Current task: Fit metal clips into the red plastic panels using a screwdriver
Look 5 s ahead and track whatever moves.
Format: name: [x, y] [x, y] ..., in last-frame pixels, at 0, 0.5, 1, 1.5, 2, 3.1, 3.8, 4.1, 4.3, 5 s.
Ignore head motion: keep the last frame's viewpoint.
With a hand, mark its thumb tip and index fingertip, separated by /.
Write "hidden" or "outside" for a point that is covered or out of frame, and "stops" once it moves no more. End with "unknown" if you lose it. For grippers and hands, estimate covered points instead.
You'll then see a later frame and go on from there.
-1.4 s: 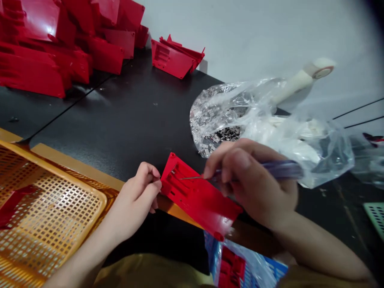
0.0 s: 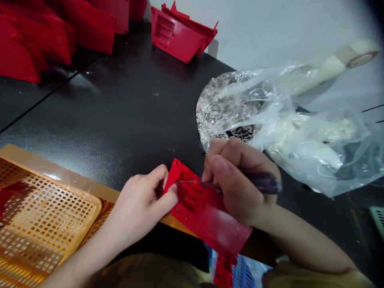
red plastic panel: [207, 210] [208, 210] [208, 211] [208, 211] [208, 211] [207, 209] [206, 209] [207, 211] [209, 214] outside
purple-handled screwdriver: [231, 183] [275, 152] [239, 161] [234, 159] [232, 160] [244, 185] [226, 188] [226, 189] [228, 176] [239, 253]
left hand: [175, 185]/[162, 197] [174, 182]/[164, 197] [178, 186]/[172, 199] [176, 187]/[169, 200] [176, 188]/[172, 199] [174, 189]/[176, 196] [173, 190]/[173, 197] [172, 189]/[170, 199] [173, 190]/[173, 196] [205, 239]/[190, 219]
right hand: [210, 158]/[229, 185] [274, 106]/[276, 147] [213, 142]/[239, 166] [212, 142]/[245, 156] [212, 141]/[240, 163] [227, 172]/[244, 180] [207, 176]/[223, 197] [190, 184]/[213, 206] [226, 152]/[224, 183] [210, 255]/[219, 243]

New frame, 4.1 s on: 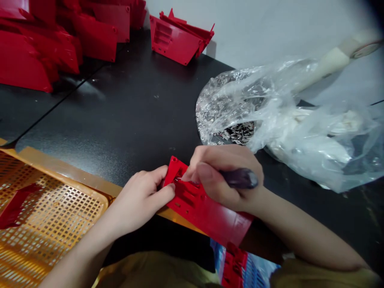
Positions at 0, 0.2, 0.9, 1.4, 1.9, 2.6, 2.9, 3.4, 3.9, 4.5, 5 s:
red plastic panel: [206, 205] [208, 207] outside outside outside [218, 258] [169, 201] [153, 186] [153, 181] [154, 178] [150, 180]
purple-handled screwdriver: [217, 178] [219, 166] [236, 242] outside outside outside [171, 242] [233, 202] [191, 216] [179, 214] [183, 212]
left hand: [172, 185]/[171, 194] [174, 185]/[174, 191] [201, 227]/[187, 208] outside outside outside [172, 243]/[169, 229] [155, 227]/[154, 219] [152, 217]/[151, 212] [152, 217]/[151, 211] [152, 220]/[150, 210]
right hand: [184, 174]/[207, 194] [216, 144]/[218, 174] [207, 243]/[217, 233] outside outside outside [173, 244]/[178, 246] [254, 177]/[233, 192] [190, 221]/[181, 210] [181, 219]/[173, 213] [176, 217]/[176, 218]

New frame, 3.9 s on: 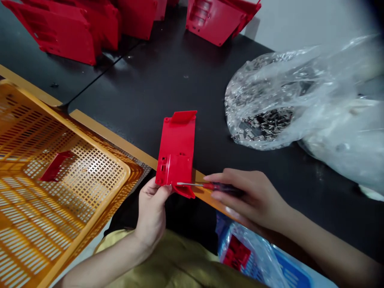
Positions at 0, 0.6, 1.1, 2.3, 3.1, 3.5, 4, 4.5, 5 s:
red plastic panel: [177, 153] [178, 152] [175, 151] [166, 151] [174, 151] [174, 152] [180, 153] [180, 152] [178, 154]
purple-handled screwdriver: [213, 186] [201, 184] [206, 181] [176, 195] [201, 183] [198, 184] [196, 187] [192, 187] [204, 186]
left hand: [174, 183]/[173, 179] [174, 184]/[172, 180] [175, 185]/[173, 177] [172, 194]/[167, 190] [171, 184]/[170, 180] [171, 186]/[170, 181] [170, 179]/[171, 180] [171, 174]/[172, 176] [163, 179]/[168, 182]
right hand: [212, 191]/[204, 180] [202, 189]/[195, 182] [199, 184]/[199, 186] [189, 194]/[185, 200] [195, 185]/[188, 185] [194, 186]/[202, 193] [193, 187]/[197, 195] [186, 183]/[196, 192] [197, 188]/[197, 193]

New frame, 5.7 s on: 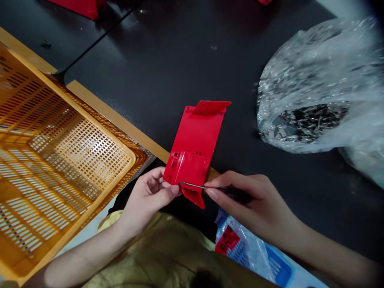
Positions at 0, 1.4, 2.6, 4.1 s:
red plastic panel: [196, 149] [196, 149] [214, 128] [205, 129]
purple-handled screwdriver: [217, 190] [223, 187] [252, 173] [240, 157]
left hand: [184, 186]/[181, 181] [187, 181]/[183, 181] [198, 148]/[211, 130] [210, 144]/[204, 131]
right hand: [209, 192]/[206, 194] [211, 186]/[225, 206] [245, 176]/[232, 170] [232, 154]/[230, 162]

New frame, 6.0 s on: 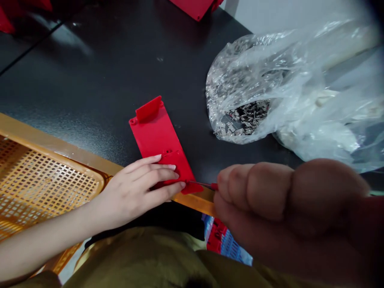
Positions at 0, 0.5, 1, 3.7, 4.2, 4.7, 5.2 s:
purple-handled screwdriver: hidden hidden [203, 187] hidden [262, 178] hidden hidden
left hand: [167, 189]/[184, 185] [168, 192]/[185, 185] [169, 190]/[186, 183] [169, 195]/[182, 184] [172, 201]/[182, 185] stops

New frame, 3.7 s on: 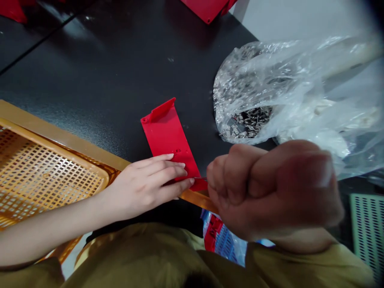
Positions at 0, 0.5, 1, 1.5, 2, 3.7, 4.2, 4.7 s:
purple-handled screwdriver: hidden [280, 177] [283, 195] [276, 197] [272, 201] [305, 198] [294, 189] [295, 154]
left hand: [179, 192]/[192, 182] [181, 198]/[192, 183] [181, 198]/[192, 182] [182, 200]/[192, 183] [182, 201]/[190, 183] unknown

